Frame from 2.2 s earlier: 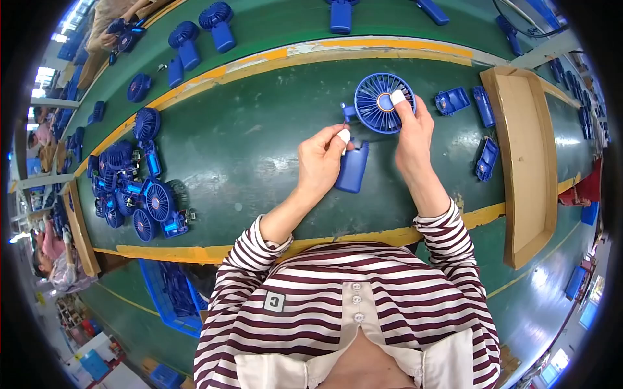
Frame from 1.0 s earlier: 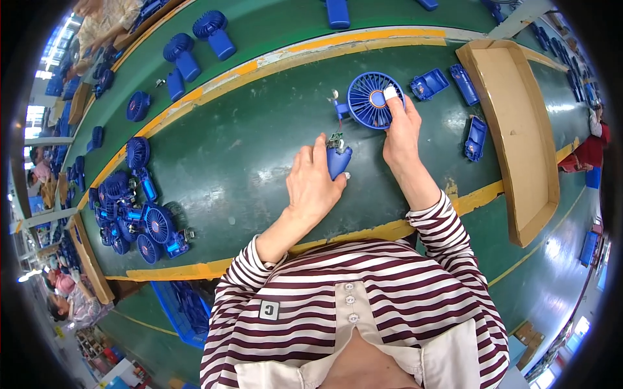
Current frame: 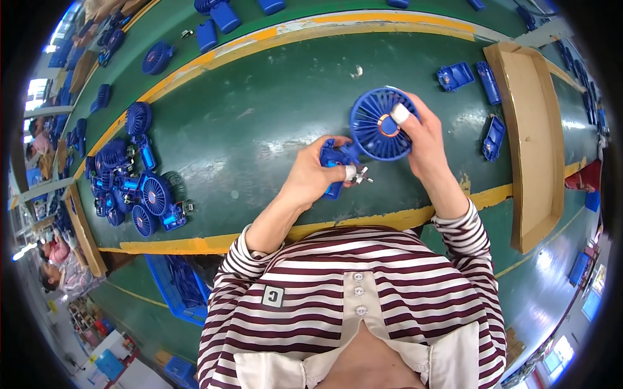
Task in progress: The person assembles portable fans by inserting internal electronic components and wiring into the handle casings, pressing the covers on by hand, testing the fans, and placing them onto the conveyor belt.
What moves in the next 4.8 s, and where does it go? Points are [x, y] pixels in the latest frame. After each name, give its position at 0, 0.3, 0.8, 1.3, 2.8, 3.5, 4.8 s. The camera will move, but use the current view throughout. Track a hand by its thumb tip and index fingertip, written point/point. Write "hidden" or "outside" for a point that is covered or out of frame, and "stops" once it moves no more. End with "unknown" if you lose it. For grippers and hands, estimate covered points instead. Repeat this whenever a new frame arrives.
round blue fan head: [385, 124] [374, 123] [345, 105] [356, 112] [339, 101] [342, 102] [343, 103]
blue handle casing with battery: [334, 170] [343, 177] [330, 175] [335, 185] [348, 169] stops
small wired circuit board: [361, 176] [370, 179] [357, 166] [339, 160] [345, 158] [354, 142] [352, 149]
left hand: [346, 168]/[348, 145] [351, 174]/[359, 155] [340, 144]/[346, 146] [336, 141]/[349, 151] [337, 138]/[348, 135] [335, 133]/[346, 138] [329, 135]/[347, 138]
right hand: [393, 111]/[386, 95] [378, 110]/[368, 94] [375, 106]/[375, 75] [349, 171]/[349, 153] [363, 162]/[362, 154] [374, 144]/[367, 137] [371, 156]/[366, 143]

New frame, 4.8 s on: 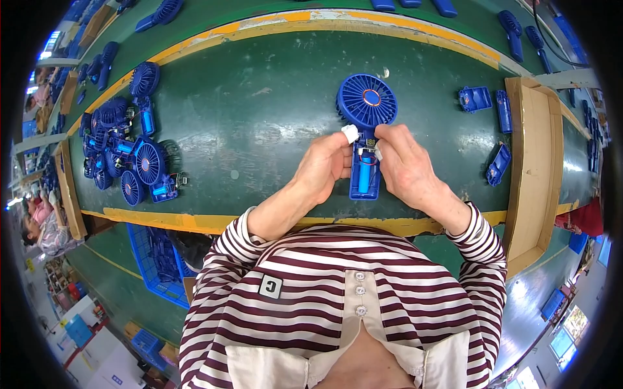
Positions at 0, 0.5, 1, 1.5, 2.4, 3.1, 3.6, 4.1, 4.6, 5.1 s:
round blue fan head: [368, 101] [373, 105] [375, 104] [371, 101] [347, 93] [348, 90] [346, 98] [349, 88] [365, 98] [357, 100]
blue handle casing with battery: [365, 170] [369, 175] [372, 174] [366, 171] [358, 153] [364, 158] [358, 163] [357, 153] [365, 161] [357, 177]
round blue fan head: outside outside outside outside outside outside outside outside [394, 0] [203, 150]
blue handle casing with battery: outside outside outside outside outside outside outside outside [463, 5] [341, 61]
left hand: [348, 131]/[364, 137] [378, 152]/[384, 143] [374, 147]/[380, 148] [364, 137]/[372, 137] [356, 137]/[359, 129] [362, 134]/[367, 127] [356, 140]/[356, 133] [355, 136]/[363, 128] [364, 138]/[371, 134] [348, 130]/[352, 134]
right hand: [385, 159]/[383, 145] [388, 163]/[381, 148] [389, 159]/[383, 148] [382, 159]/[385, 152] [362, 179]/[371, 142] [404, 160]/[405, 118] [382, 170]/[379, 132] [435, 24]/[450, 2] [381, 6]/outside [246, 132]/[238, 73]

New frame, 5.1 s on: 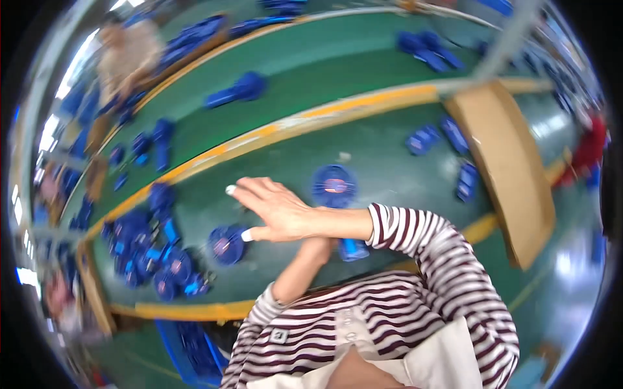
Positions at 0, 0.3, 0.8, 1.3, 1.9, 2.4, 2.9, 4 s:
round blue fan head: [334, 186] [321, 188] [342, 187] [330, 185] [341, 186] [343, 185] [343, 185] [330, 176]
blue handle casing with battery: [351, 247] [337, 240] [356, 236] [352, 240] [359, 239] [361, 236] [362, 238] [362, 227]
blue handle cover: [422, 140] [423, 136] [379, 178] [382, 208] [355, 233] [355, 232] [358, 236] [361, 224]
blue handle casing with battery: [307, 165] [272, 211] stops
left hand: [334, 212]/[338, 214] [340, 222]/[349, 217] [345, 224]/[352, 221] [338, 221]/[346, 213] [328, 210]/[346, 211] [331, 208]/[347, 211] [348, 215]/[355, 214] [350, 213]/[350, 198]
right hand: [254, 232]/[238, 188] [421, 156]/[413, 141] [385, 189]/[384, 160] [392, 222]/[390, 193] [353, 247]/[359, 216] [350, 244]/[356, 214] [351, 246]/[357, 217] [350, 230]/[347, 223]

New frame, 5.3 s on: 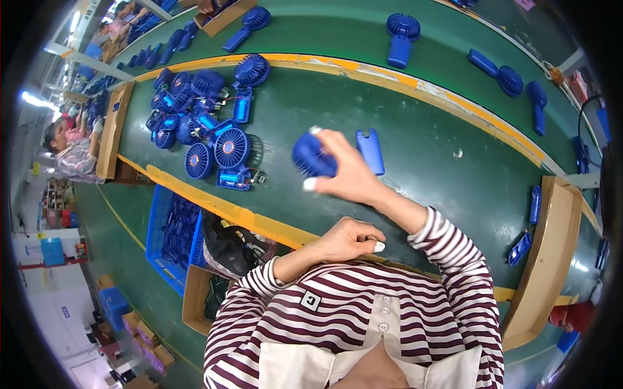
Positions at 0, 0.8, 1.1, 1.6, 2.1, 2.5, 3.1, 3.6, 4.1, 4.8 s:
round blue fan head: [313, 157] [464, 160] [461, 165] [472, 163] [464, 161] [444, 157] [437, 145] [444, 172] [440, 160] [439, 165]
blue handle casing with battery: [370, 152] [431, 185] [434, 193] [418, 201] [392, 194] [407, 203] [400, 201] [402, 224] [412, 217] [418, 221]
small wired circuit board: hidden hidden hidden [448, 197] [427, 193] [426, 216] [425, 202] [416, 200] [421, 210] [431, 198]
left hand: [374, 247]/[381, 241] [412, 194]/[439, 177] [421, 197]/[442, 181] [424, 195]/[433, 197] [412, 182]/[409, 179] [419, 204]/[423, 189] [420, 170]/[421, 180] [421, 196]/[427, 202] [422, 185]/[429, 189] [421, 185]/[429, 190]
right hand: [311, 186]/[314, 132] [450, 161]/[478, 148] [452, 167]/[477, 146] [481, 160]/[481, 157] [474, 165]/[470, 153] [447, 160]/[453, 143] [444, 196]/[456, 178] [429, 209]/[432, 199] [431, 217]/[435, 214] [443, 207]/[445, 200]

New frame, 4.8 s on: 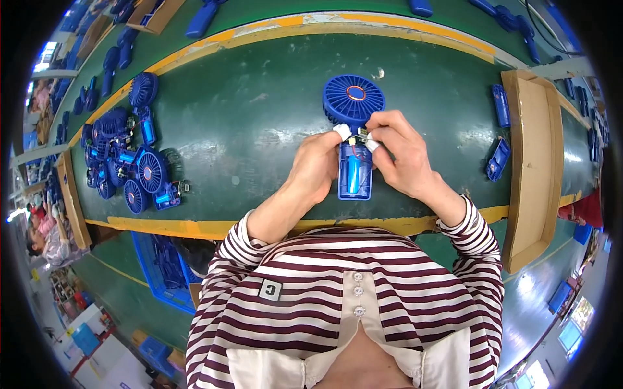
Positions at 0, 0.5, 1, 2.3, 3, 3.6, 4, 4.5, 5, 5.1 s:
round blue fan head: [353, 99] [354, 101] [355, 104] [359, 109] [357, 109] [347, 98] [340, 85] [341, 97] [312, 82] [323, 82]
blue handle casing with battery: [355, 170] [358, 171] [357, 173] [356, 176] [358, 178] [355, 165] [349, 148] [353, 154] [341, 143] [339, 146]
small wired circuit board: [359, 140] [362, 144] [358, 150] [354, 154] [355, 151] hidden hidden hidden hidden hidden
small open cardboard box: [156, 12] [156, 12] [156, 12] [156, 12] [156, 12] [156, 12] [156, 12] outside [506, 21] [583, 144]
left hand: [341, 129]/[356, 131] [344, 130]/[354, 139] [349, 136]/[360, 143] [359, 167]/[365, 156] [355, 160]/[362, 148] [357, 143]/[360, 134] [351, 129]/[354, 124] [354, 135]/[356, 129] [336, 123]/[341, 113] [334, 124]/[338, 115]
right hand: [378, 146]/[375, 138] [382, 150]/[375, 139] [375, 165]/[372, 150] [375, 171]/[375, 162] [373, 166]/[371, 156] [372, 148]/[372, 144] [282, 1]/outside outside [384, 75]/[382, 46] [449, 115]/[444, 83]

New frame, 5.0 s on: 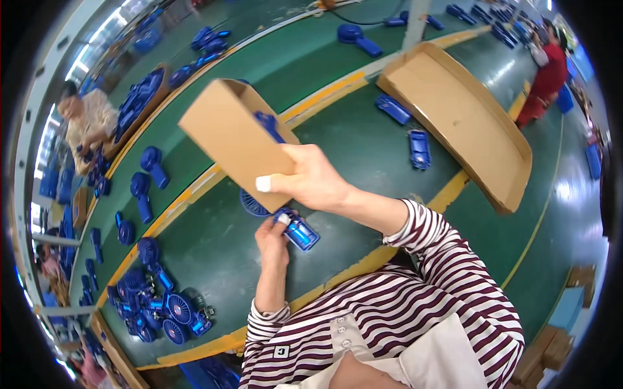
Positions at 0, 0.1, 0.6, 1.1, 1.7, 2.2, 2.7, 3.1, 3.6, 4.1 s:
round blue fan head: [255, 201] [261, 197] [257, 198] [272, 201] [290, 205] [254, 196] [277, 190] [280, 192] [280, 198] [286, 200]
blue handle casing with battery: [299, 230] [298, 233] [293, 235] [301, 235] [312, 237] [287, 237] [314, 229] [313, 232] [316, 236] [320, 238]
small open cardboard box: [241, 139] [304, 135] [358, 123] [154, 214] [87, 229] [104, 221] hidden hidden hidden hidden
blue handle cover: hidden hidden hidden hidden hidden hidden [376, 178] [376, 178] [375, 174] [328, 227]
left hand: [286, 219]/[287, 210] [285, 221]/[286, 213] [281, 224]/[283, 217] [294, 224]/[294, 215] [308, 224]/[309, 219] [277, 222]/[284, 215] [301, 215]/[306, 208] [302, 219]/[305, 212] [303, 225]/[308, 216] [296, 220]/[308, 217]
right hand: [263, 184]/[257, 165] [311, 175]/[302, 157] [416, 140]/[402, 130] [280, 212]/[259, 210] [108, 211]/[96, 206] [260, 190]/[243, 170] [342, 227]/[334, 217] [333, 248]/[324, 228] [389, 187]/[384, 163] [342, 240]/[333, 211]

